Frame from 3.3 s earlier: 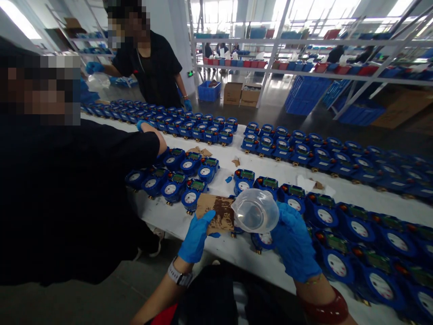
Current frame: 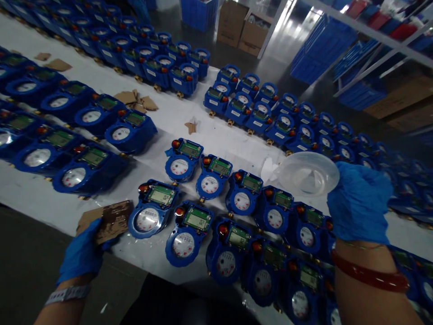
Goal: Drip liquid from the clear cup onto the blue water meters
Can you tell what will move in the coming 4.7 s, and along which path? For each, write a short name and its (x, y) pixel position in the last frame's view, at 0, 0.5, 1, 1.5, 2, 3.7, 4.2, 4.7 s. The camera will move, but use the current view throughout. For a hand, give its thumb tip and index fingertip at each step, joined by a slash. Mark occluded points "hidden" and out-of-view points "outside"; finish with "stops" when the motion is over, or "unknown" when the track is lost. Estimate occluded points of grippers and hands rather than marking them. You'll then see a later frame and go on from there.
clear plastic measuring cup: (306, 177) (294, 177) (289, 176) (287, 176) hidden (291, 175) stops
left hand: (114, 236)/(103, 227) (111, 236)/(103, 226) (106, 233)/(96, 222) stops
right hand: (333, 167)/(336, 181) (317, 167)/(325, 181) (311, 167)/(318, 181) (309, 167)/(319, 182) unknown

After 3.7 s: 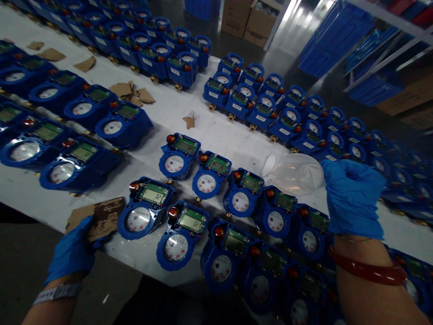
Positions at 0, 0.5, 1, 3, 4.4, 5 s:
clear plastic measuring cup: (296, 175) (296, 175) (297, 175) hidden (304, 174) (306, 175)

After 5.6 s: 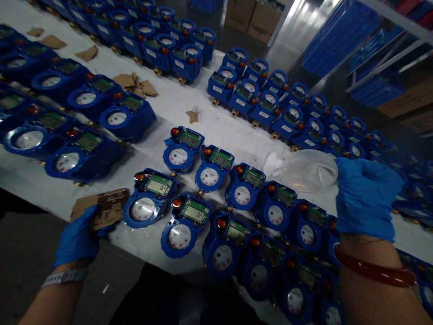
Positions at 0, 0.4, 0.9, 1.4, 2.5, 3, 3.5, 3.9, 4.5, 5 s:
clear plastic measuring cup: (309, 172) (310, 173) (312, 175) (312, 179) (307, 188) (306, 187) (301, 183) (298, 181) (293, 177) (289, 173)
right hand: (339, 164)/(347, 181) (337, 166)/(344, 182) (339, 169)/(347, 185) (338, 173)/(347, 188) (334, 180)/(343, 197) (332, 179)/(344, 197) (329, 176)/(337, 191) (325, 172)/(336, 190) (318, 167)/(329, 184) (314, 162)/(323, 179)

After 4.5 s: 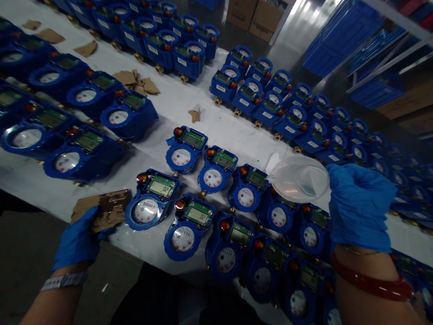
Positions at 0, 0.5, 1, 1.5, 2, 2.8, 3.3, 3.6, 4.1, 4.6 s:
clear plastic measuring cup: (300, 180) (296, 176) (295, 172) (298, 167) (299, 165) (302, 165) (307, 166) (308, 165) (308, 163) (309, 161)
right hand: (327, 171)/(337, 188) (323, 166)/(331, 183) (323, 161)/(335, 181) (326, 157)/(334, 175) (326, 156)/(334, 173) (330, 157)/(337, 173) (334, 157)/(342, 175) (337, 156)/(345, 174) (336, 153)/(345, 170) (339, 150)/(346, 167)

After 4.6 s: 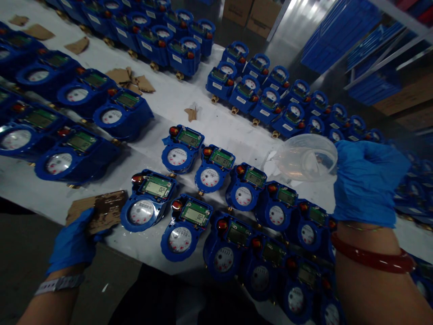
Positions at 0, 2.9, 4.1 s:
clear plastic measuring cup: (307, 159) outside (15, 315)
stained cardboard piece: (97, 211) outside outside
left hand: (102, 226)/(91, 210) outside/(1, 254) outside/(1, 258)
right hand: (337, 147)/(344, 164) outside outside/(77, 312)

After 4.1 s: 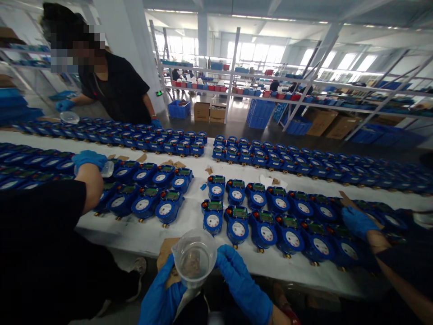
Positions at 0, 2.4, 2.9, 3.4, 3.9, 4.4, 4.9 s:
clear plastic measuring cup: (195, 258) (257, 198) (243, 192) (231, 187) (230, 190) stops
stained cardboard piece: (169, 260) (180, 245) (180, 241) stops
left hand: (177, 263)/(172, 246) (178, 243)/(175, 240) (179, 240)/(176, 240) stops
right hand: (218, 276)/(214, 259) (265, 200)/(269, 206) unknown

